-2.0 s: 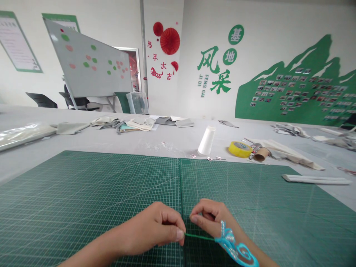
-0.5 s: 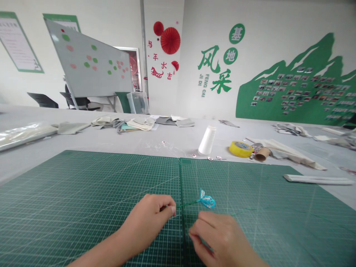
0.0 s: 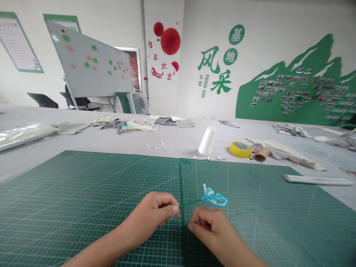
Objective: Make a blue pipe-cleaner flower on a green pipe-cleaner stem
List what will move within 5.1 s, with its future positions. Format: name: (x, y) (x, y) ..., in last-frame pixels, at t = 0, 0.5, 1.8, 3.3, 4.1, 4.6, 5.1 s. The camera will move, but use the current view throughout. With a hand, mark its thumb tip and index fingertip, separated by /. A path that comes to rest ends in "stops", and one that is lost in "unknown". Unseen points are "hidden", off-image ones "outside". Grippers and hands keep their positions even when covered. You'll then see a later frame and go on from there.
blue pipe-cleaner flower with green stem: (207, 197) (227, 252) (202, 198) (216, 247) (199, 189) (196, 187) (196, 187)
left hand: (178, 210)/(177, 220) (181, 241)/(184, 257) (173, 205)/(170, 218) (177, 233)/(169, 245) (173, 199)/(170, 211) (174, 199)/(172, 211) (174, 199)/(173, 211)
right hand: (192, 226)/(195, 235) (193, 215)/(197, 221) (196, 230)/(197, 244) (198, 215)/(200, 225) (196, 230)/(197, 244) (193, 222)/(196, 236) (193, 222)/(196, 235)

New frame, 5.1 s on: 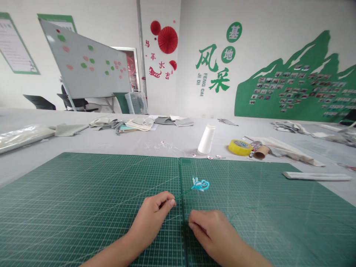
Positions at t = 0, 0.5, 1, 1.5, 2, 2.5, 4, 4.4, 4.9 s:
blue pipe-cleaner flower with green stem: (196, 186) (197, 186) (211, 204) (226, 246) (226, 251) (207, 201) (230, 251) (224, 252) (206, 204)
left hand: (174, 199)/(174, 211) (175, 199)/(174, 211) (181, 210)/(181, 222) (185, 232)/(179, 249) (182, 236)/(175, 250) (175, 206)/(175, 219) (183, 232)/(177, 249) (179, 231)/(173, 247) (174, 209)/(171, 224)
right hand: (194, 222)/(197, 235) (194, 222)/(197, 235) (195, 216)/(195, 226) (197, 209)/(199, 216) (201, 207)/(203, 217) (207, 223)/(202, 236) (199, 207)/(201, 216) (203, 206)/(208, 218) (206, 218)/(206, 232)

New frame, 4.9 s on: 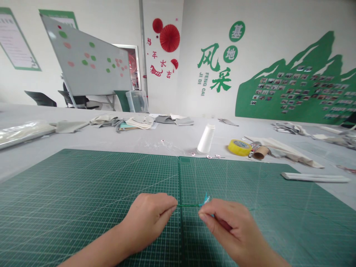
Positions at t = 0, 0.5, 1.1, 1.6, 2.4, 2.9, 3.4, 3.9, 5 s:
blue pipe-cleaner flower with green stem: (204, 202) (198, 188) (204, 192) (225, 240) (209, 224) (203, 199) (202, 194) (215, 213) (194, 217)
left hand: (172, 206)/(168, 220) (169, 197)/(168, 210) (172, 199)/(173, 210) (178, 221)/(174, 237) (173, 216)/(170, 228) (170, 202)/(166, 215) (171, 199)/(172, 210) (176, 210)/(175, 223) (171, 214)/(171, 223)
right hand: (203, 215)/(203, 229) (195, 224)/(198, 240) (192, 215)/(195, 230) (193, 211)/(195, 220) (203, 207)/(200, 217) (200, 223)/(200, 241) (196, 224)/(200, 241) (193, 215)/(198, 228) (200, 214)/(202, 227)

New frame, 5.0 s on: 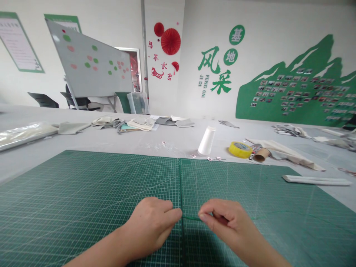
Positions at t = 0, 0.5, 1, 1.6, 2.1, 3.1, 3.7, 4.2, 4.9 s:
blue pipe-cleaner flower with green stem: (195, 219) (202, 198) (205, 196) (225, 253) (215, 240) (204, 194) (222, 248) (208, 224) (203, 198)
left hand: (172, 216)/(172, 224) (170, 204)/(169, 213) (173, 203)/(176, 209) (175, 228)/(175, 243) (174, 225)/(174, 235) (175, 201)/(177, 210) (177, 224)/(180, 235) (174, 218)/(176, 224) (174, 204)/(178, 210)
right hand: (201, 216)/(203, 228) (199, 230)/(203, 249) (193, 221)/(195, 236) (196, 211)/(199, 221) (203, 213)/(208, 225) (198, 219)/(199, 234) (198, 206)/(199, 215) (203, 209)/(201, 220) (198, 217)/(194, 228)

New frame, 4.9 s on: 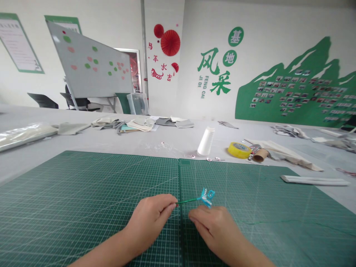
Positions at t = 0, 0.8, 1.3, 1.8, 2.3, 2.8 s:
blue pipe-cleaner flower with green stem: (202, 198) (202, 201) (200, 202) (197, 201) (194, 205) (192, 193)
left hand: (173, 204)/(177, 209) (175, 210)/(182, 214) (176, 214)/(182, 217) (180, 208)/(182, 216) (178, 210)/(179, 215) (176, 199)/(176, 208)
right hand: (197, 217)/(193, 228) (197, 218)/(194, 229) (196, 219)/(192, 230) (194, 222)/(193, 232) (193, 225)/(192, 237) (194, 208)/(188, 204)

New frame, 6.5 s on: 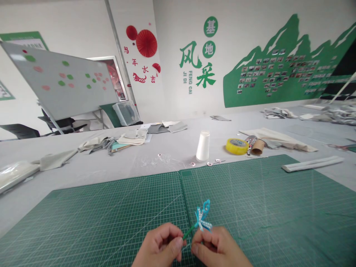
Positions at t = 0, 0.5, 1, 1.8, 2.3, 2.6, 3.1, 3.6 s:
blue pipe-cleaner flower with green stem: (199, 223) (212, 249) outside (193, 219) outside (218, 261) (215, 253) (192, 217)
right hand: (193, 249)/(200, 261) (195, 257)/(202, 258) (198, 265)/(204, 265) (198, 253)/(200, 265) (194, 250)/(199, 257) (196, 259)/(201, 263) (200, 256)/(202, 264) (199, 251)/(200, 265)

